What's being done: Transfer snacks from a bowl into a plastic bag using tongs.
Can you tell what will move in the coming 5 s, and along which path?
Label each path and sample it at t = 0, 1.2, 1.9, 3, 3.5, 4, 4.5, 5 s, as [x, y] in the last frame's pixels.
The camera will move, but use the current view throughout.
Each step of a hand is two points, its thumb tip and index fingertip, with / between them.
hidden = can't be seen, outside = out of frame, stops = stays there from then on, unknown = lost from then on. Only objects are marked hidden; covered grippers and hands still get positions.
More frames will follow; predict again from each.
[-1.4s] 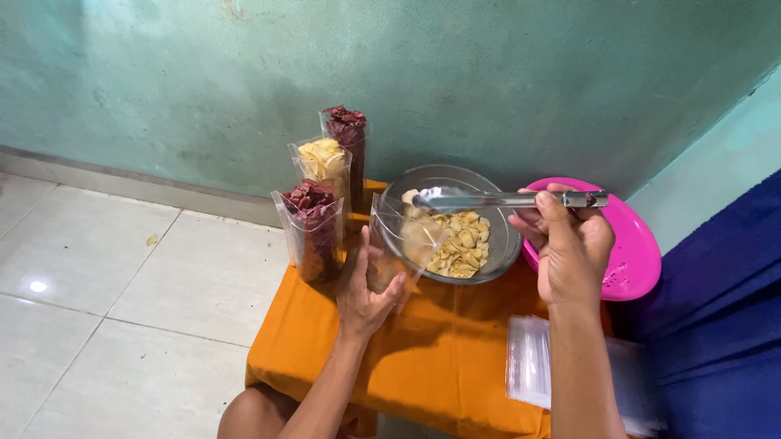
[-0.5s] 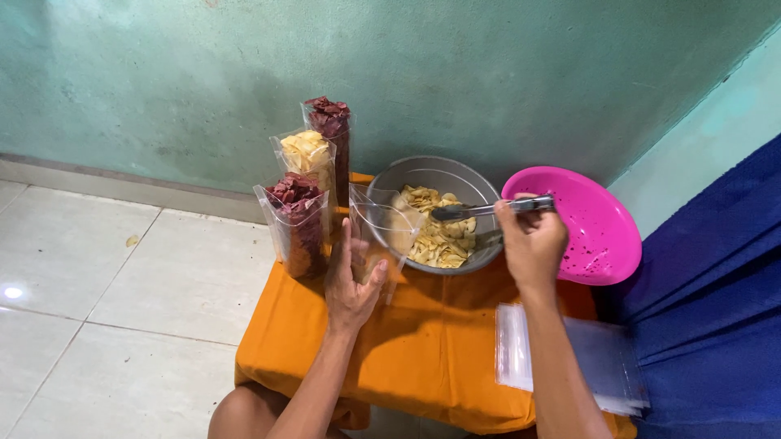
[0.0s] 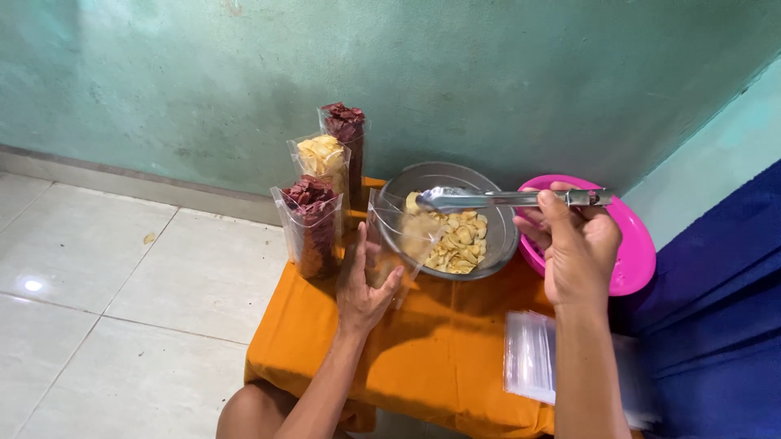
metal tongs: [512, 199] [517, 197] [512, 228] [533, 207] [514, 225] [538, 189] [523, 197] [489, 231]
right hand: [543, 196]/[554, 190] [554, 191]/[558, 195] [518, 222]/[534, 217] [547, 203]/[567, 199] [520, 219]/[535, 215] [572, 187]/[584, 186] [549, 195]/[564, 190] [489, 232]/[507, 219]

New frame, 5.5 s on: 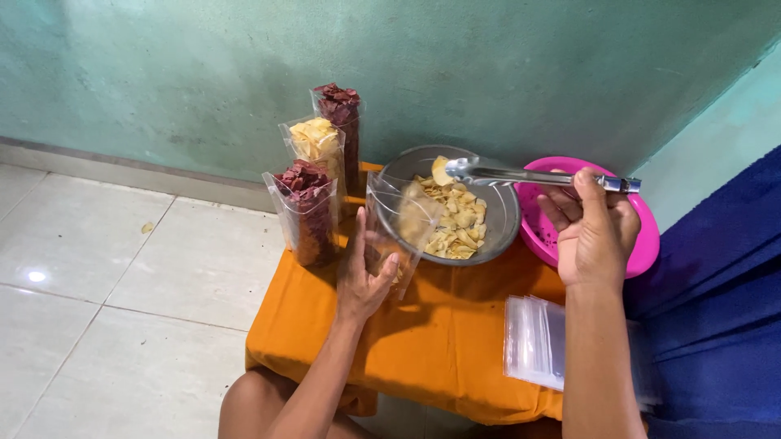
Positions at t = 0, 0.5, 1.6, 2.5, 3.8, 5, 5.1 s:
metal tongs: [539, 177] [515, 184] [470, 249] stops
clear plastic bag with a few yellow chips: [398, 234] [398, 232] [422, 260] [403, 269] [410, 278] [427, 286] [417, 291]
left hand: [399, 258]/[363, 213] [401, 261]/[365, 215] [404, 314]/[383, 257] [425, 301]/[382, 237] [428, 302]/[398, 272] [427, 271]/[422, 225] [427, 270]/[422, 228]
right hand: [578, 176]/[584, 176] [534, 180]/[552, 176] [433, 299]/[426, 299] [413, 307]/[410, 304] [449, 282]/[456, 294] [460, 276]/[479, 232] [459, 273]/[473, 235]

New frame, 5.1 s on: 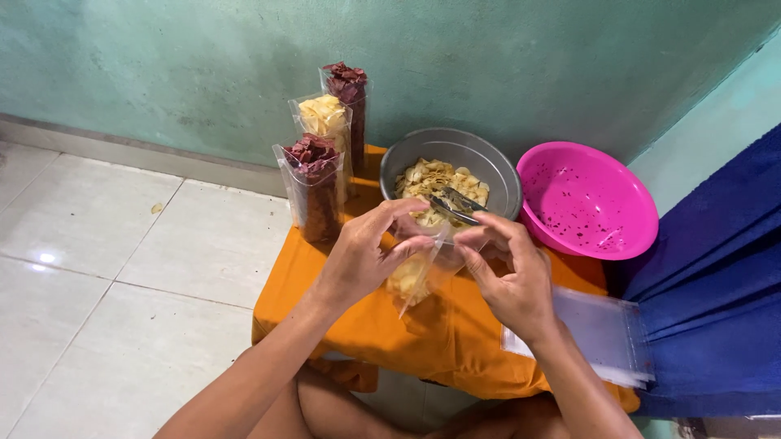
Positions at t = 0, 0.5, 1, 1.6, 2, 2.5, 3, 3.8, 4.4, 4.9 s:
metal tongs: [467, 209] [467, 209] [478, 195] [515, 114] [539, 119] [510, 135] [538, 154] [530, 161] [517, 175] [526, 163]
clear plastic bag with a few yellow chips: [422, 262] [396, 242] [383, 222] [378, 223] [389, 219] [392, 213] [388, 210] [397, 204] stops
left hand: [433, 242]/[429, 200] [427, 265]/[391, 198] [422, 267]/[371, 195] [403, 263]/[359, 228] [406, 257]/[370, 210] [405, 247]/[371, 206] [401, 246]/[362, 211] [394, 238]/[367, 202] stops
right hand: [463, 248]/[478, 210] [482, 220]/[490, 193] [479, 224]/[480, 200] [515, 142]/[536, 137] [517, 153]/[540, 155] [481, 155]/[501, 146] [519, 161]/[537, 160] [551, 152]/[556, 164] [520, 161]/[536, 164] [548, 152]/[554, 161]

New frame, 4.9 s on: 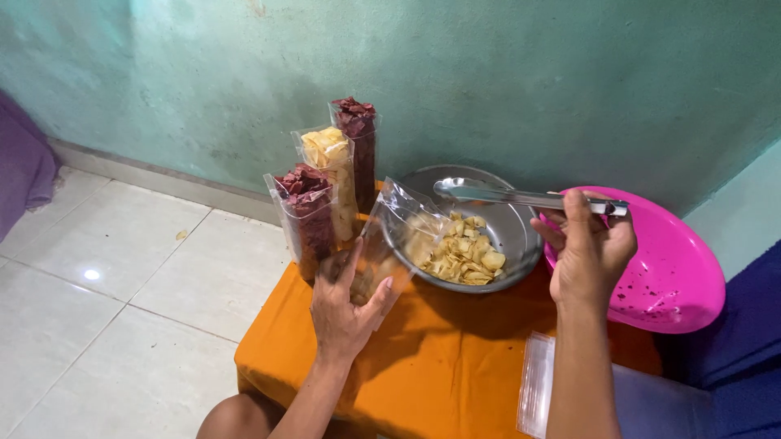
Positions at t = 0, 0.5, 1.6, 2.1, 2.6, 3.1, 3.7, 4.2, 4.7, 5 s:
metal tongs: [530, 199] [503, 215] [534, 204] [554, 208] [522, 217] [536, 199] [538, 217] [541, 216] [517, 194] [532, 205]
left hand: [388, 280]/[360, 240] [389, 280]/[359, 240] [388, 280]/[360, 241] [393, 283]/[362, 241] [393, 282]/[363, 243] [393, 282]/[363, 240] [396, 290]/[356, 244] [398, 295]/[353, 243] stops
right hand: [573, 193]/[581, 204] [513, 207]/[538, 204] [577, 198]/[588, 205] [577, 197]/[603, 205] [527, 206]/[557, 208] [579, 193]/[592, 208] [551, 205]/[581, 206] [563, 207]/[585, 212] [554, 173]/[572, 183] [549, 194]/[580, 198]

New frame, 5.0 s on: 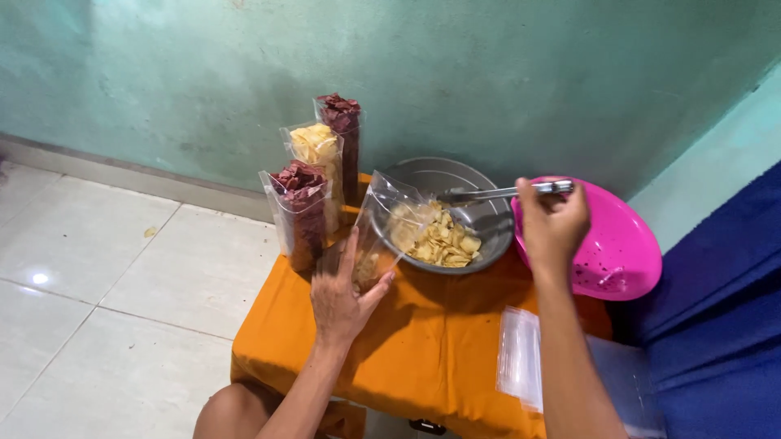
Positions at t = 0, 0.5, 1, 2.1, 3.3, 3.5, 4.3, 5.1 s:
metal tongs: [505, 193] [501, 200] [500, 174] [466, 243] stops
clear plastic bag with a few yellow chips: [386, 232] [385, 233] [385, 235] [418, 276] [425, 277] [426, 276] [463, 293] [451, 291]
left hand: [388, 281]/[357, 238] [389, 282]/[356, 239] [387, 283]/[357, 238] [406, 333]/[382, 269] [386, 307]/[389, 306] [386, 307]/[389, 307] [381, 308]/[380, 282] [365, 299]/[372, 287]
right hand: [520, 183]/[546, 186] [519, 187]/[539, 194] [534, 156]/[552, 169] [441, 305]/[434, 302] [434, 333]/[431, 319] [442, 330]/[438, 318] [427, 327]/[462, 295] [418, 333]/[454, 299]

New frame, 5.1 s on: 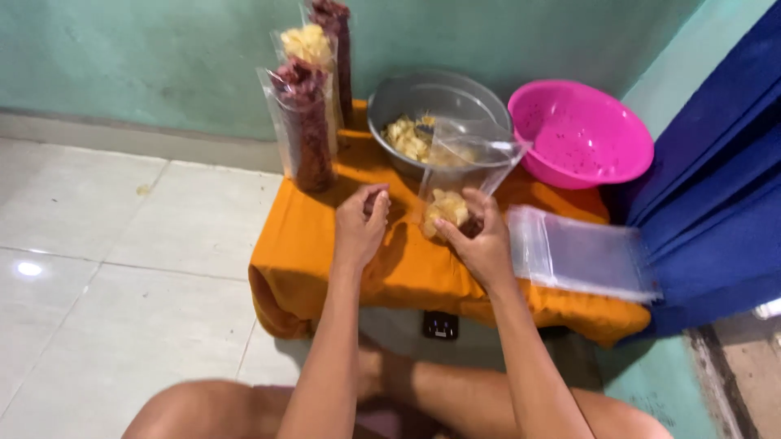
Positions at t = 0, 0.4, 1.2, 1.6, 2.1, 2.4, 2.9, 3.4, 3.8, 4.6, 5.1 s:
metal tongs: [469, 139] [469, 139] [469, 139] [469, 139] [469, 139] [469, 135] [528, 112] [474, 128] [478, 155] [512, 103] [500, 122]
clear plastic bag with a few yellow chips: [464, 180] [465, 184] [445, 189] [435, 186] [393, 166] [400, 139] [396, 151] stops
gray bowl of yellow chips: [439, 123] [439, 123] [439, 123] [439, 123] [439, 123] [439, 123] [462, 135] stops
left hand: [382, 195]/[387, 185] [385, 194]/[390, 187] [455, 216]/[440, 173] [440, 215]/[428, 184] [429, 190]/[376, 151] [426, 172]/[401, 121] [411, 180]/[393, 123] [415, 183]/[387, 129] [416, 184]/[387, 129] [412, 183]/[364, 136] [414, 181]/[365, 132]
right hand: [435, 223]/[467, 190] [434, 225]/[461, 192] [441, 230]/[453, 219] [445, 226]/[469, 192] [450, 200]/[441, 198] [481, 152]/[484, 129] [543, 115]/[568, 84] [484, 116]/[507, 104] [481, 167]/[494, 137] [522, 94]/[547, 89] [509, 114]/[530, 100]

